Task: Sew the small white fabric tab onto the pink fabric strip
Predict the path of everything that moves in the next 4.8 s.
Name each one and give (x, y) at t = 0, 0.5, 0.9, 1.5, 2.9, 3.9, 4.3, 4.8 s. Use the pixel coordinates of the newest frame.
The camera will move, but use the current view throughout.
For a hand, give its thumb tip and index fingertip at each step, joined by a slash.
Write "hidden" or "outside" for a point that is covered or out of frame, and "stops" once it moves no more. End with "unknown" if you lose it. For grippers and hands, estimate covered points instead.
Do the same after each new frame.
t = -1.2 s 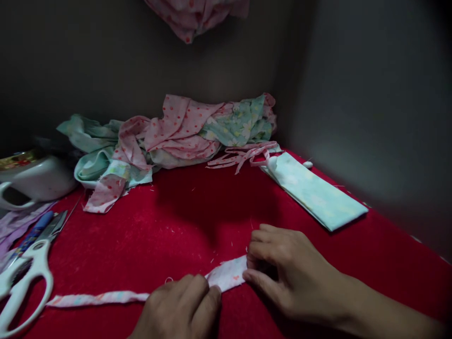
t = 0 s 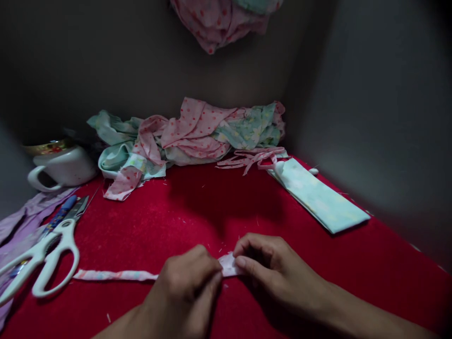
pale pink fabric strip: (226, 266) (220, 268) (220, 270) (220, 270) (219, 270) (218, 268) (217, 267) (146, 277)
left hand: (213, 267)/(221, 282) (211, 262)/(218, 269) (211, 261)/(215, 279) (206, 264)/(210, 286) (209, 274)/(210, 298) (211, 262)/(207, 284) (209, 263)/(209, 280) (214, 266)/(217, 286)
right hand: (236, 258)/(234, 265) (239, 258)/(227, 254) (239, 257)/(236, 268) (242, 266)/(248, 284) (229, 277)/(223, 279) (229, 261)/(235, 268) (227, 261)/(230, 262) (231, 262)/(230, 271)

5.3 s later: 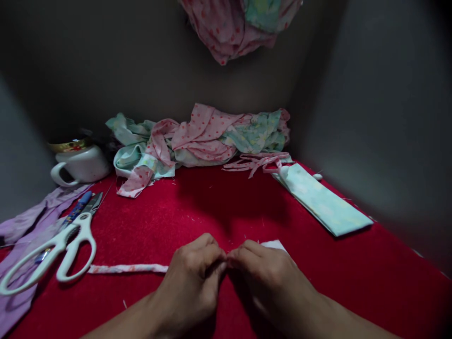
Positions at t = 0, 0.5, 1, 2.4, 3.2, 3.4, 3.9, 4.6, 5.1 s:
pale pink fabric strip: (160, 268) (207, 272) (218, 276) (211, 276) (217, 276) (217, 278) (218, 278) stops
left hand: (222, 258)/(222, 278) (211, 246)/(213, 253) (208, 276)/(213, 289) (208, 253)/(210, 271) (210, 268)/(210, 293) (207, 271)/(205, 300) (210, 274)/(211, 301) (214, 275)/(217, 298) (211, 273)/(224, 276)
right hand: (242, 263)/(232, 272) (233, 271)/(238, 285) (232, 279)/(231, 285) (232, 279)/(230, 286) (233, 276)/(229, 282) (232, 278)/(229, 282) (232, 278)/(229, 282) (230, 281)/(228, 284) (226, 279)/(224, 280)

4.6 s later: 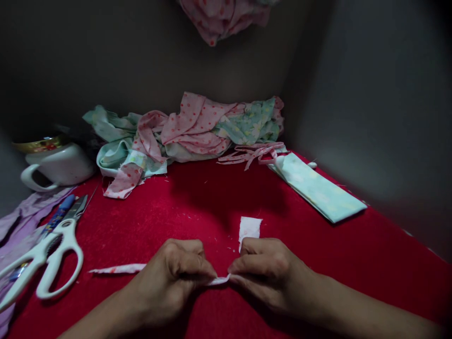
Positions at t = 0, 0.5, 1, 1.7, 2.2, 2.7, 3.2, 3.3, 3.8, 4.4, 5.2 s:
pale pink fabric strip: (218, 281) (220, 281) (154, 268) (154, 268) (155, 268) (158, 267) (158, 268) (159, 268) (205, 279) (219, 270) (207, 277)
left hand: (214, 275)/(219, 299) (212, 273)/(225, 274) (219, 277)/(228, 290) (216, 271)/(226, 284) (215, 279)/(229, 285) (215, 275)/(224, 286) (214, 283)/(221, 301) (212, 283)/(222, 301) (199, 249)/(213, 239) (213, 282)/(214, 296) (212, 245)/(207, 261)
right hand: (232, 279)/(230, 281) (228, 278)/(225, 279) (229, 274)/(229, 279) (229, 270)/(226, 276) (227, 270)/(226, 277) (225, 277)/(226, 286) (228, 271)/(226, 280) (228, 274)/(228, 282) (234, 269)/(236, 279) stops

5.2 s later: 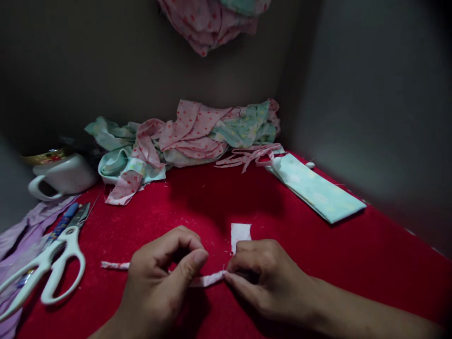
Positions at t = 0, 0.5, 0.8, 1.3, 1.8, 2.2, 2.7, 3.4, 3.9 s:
pale pink fabric strip: (203, 281) (211, 277) (213, 278) (208, 279) (215, 278) (221, 279) (221, 279) (221, 281) (219, 283)
sewing needle with thread: hidden (207, 261) (210, 270) (205, 268) (213, 274) (221, 277) (223, 276) (223, 279) hidden
left hand: (204, 249)/(200, 265) (213, 241)/(203, 251) (206, 268)/(216, 280) (202, 260)/(205, 270) (207, 267)/(215, 281) (212, 272)/(214, 300) (213, 274)/(215, 298) (217, 279)/(221, 298) (219, 278)/(224, 299)
right hand: (227, 274)/(232, 285) (231, 277)/(231, 282) (234, 278)/(233, 287) (238, 280)/(237, 293) (238, 277)/(234, 289) (237, 278)/(233, 288) (236, 279)/(236, 288) (235, 277)/(236, 288) (233, 276)/(232, 287)

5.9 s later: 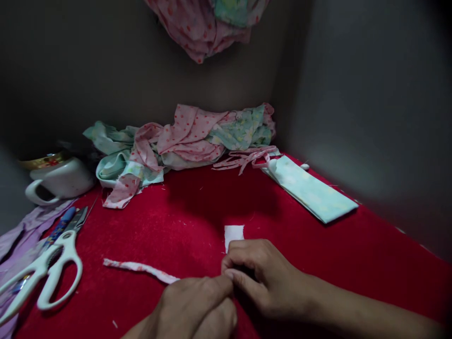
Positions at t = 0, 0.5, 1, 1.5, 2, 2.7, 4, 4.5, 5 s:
pale pink fabric strip: (167, 278) (212, 276) (216, 274) (227, 275) (226, 274) (225, 277) (223, 284) (164, 266) (217, 273)
sewing needle with thread: hidden (201, 235) (216, 268) (227, 273) (227, 271) (227, 275) hidden hidden (207, 247)
right hand: (229, 275)/(226, 286) (239, 279)/(234, 286) (242, 277)/(238, 280) (242, 276)/(241, 283) (242, 275)/(243, 283) (241, 274)/(241, 281) (227, 278)/(228, 282) (226, 275)/(226, 280) (244, 278)/(242, 283)

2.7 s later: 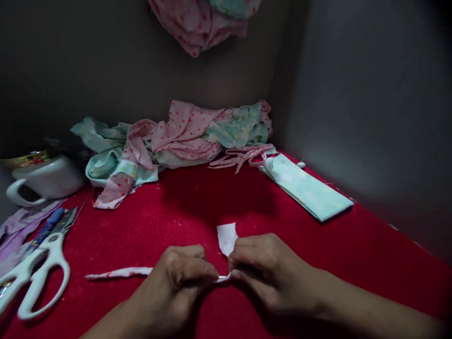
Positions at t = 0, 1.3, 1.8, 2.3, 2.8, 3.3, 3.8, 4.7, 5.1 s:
pale pink fabric strip: (221, 279) (219, 286) (156, 269) (213, 274) (216, 273) (214, 272) (223, 269) stops
sewing needle with thread: (222, 277) hidden hidden (202, 248) (213, 268) (212, 267) (223, 267) stops
left hand: (215, 274)/(217, 303) (216, 277)/(215, 288) (215, 287)/(225, 295) (208, 239)/(200, 252) (216, 259)/(216, 266) (212, 258)/(215, 267) (204, 276)/(216, 280) (205, 272)/(219, 279) (204, 277)/(219, 282)
right hand: (237, 275)/(237, 282) (223, 280)/(224, 284) (222, 277)/(221, 281) (240, 279)/(238, 285) (240, 275)/(234, 283) (237, 271)/(241, 279) (237, 271)/(234, 275) (240, 271)/(237, 275) (239, 271)/(238, 275)

